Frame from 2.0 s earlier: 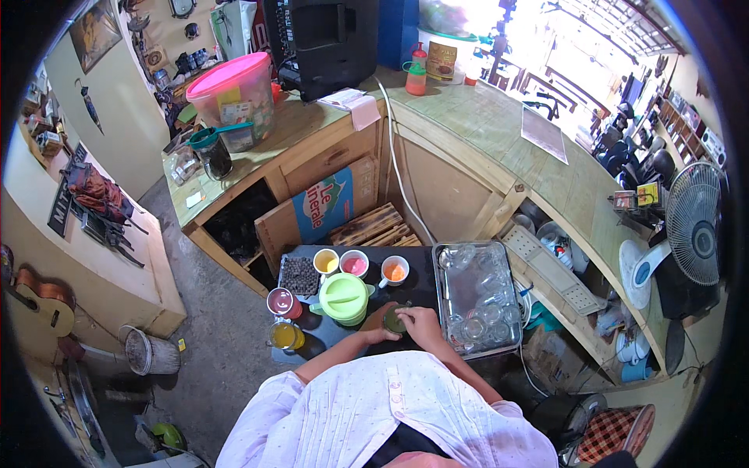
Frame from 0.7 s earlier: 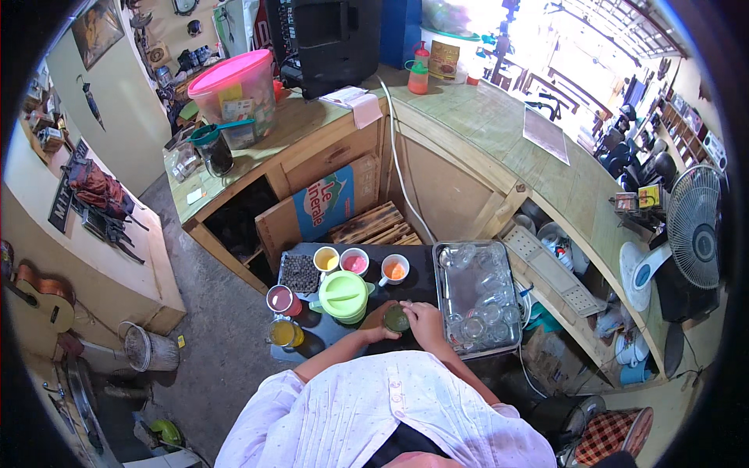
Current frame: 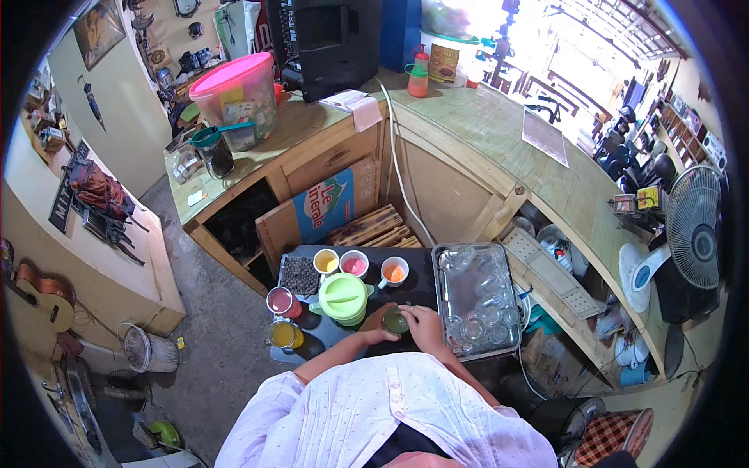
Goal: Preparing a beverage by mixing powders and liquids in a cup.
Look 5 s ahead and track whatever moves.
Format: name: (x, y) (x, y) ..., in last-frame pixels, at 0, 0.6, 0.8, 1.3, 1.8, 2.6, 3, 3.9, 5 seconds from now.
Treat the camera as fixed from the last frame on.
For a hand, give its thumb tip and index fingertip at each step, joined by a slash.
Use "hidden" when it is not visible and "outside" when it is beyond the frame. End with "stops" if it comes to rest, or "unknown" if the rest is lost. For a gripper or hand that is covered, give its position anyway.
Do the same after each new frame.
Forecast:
metal spoon: (401, 310) (395, 321) (400, 318) (399, 318) (396, 316) (418, 313) (411, 323) (403, 315) (400, 318)
right hand: (402, 316)/(400, 310) (399, 324)/(396, 319) (405, 316)/(404, 310) (403, 318)/(402, 312) (400, 320)/(400, 316) (427, 318)/(425, 312) (411, 326)/(409, 320) (407, 318)/(404, 316) (406, 320)/(403, 317)

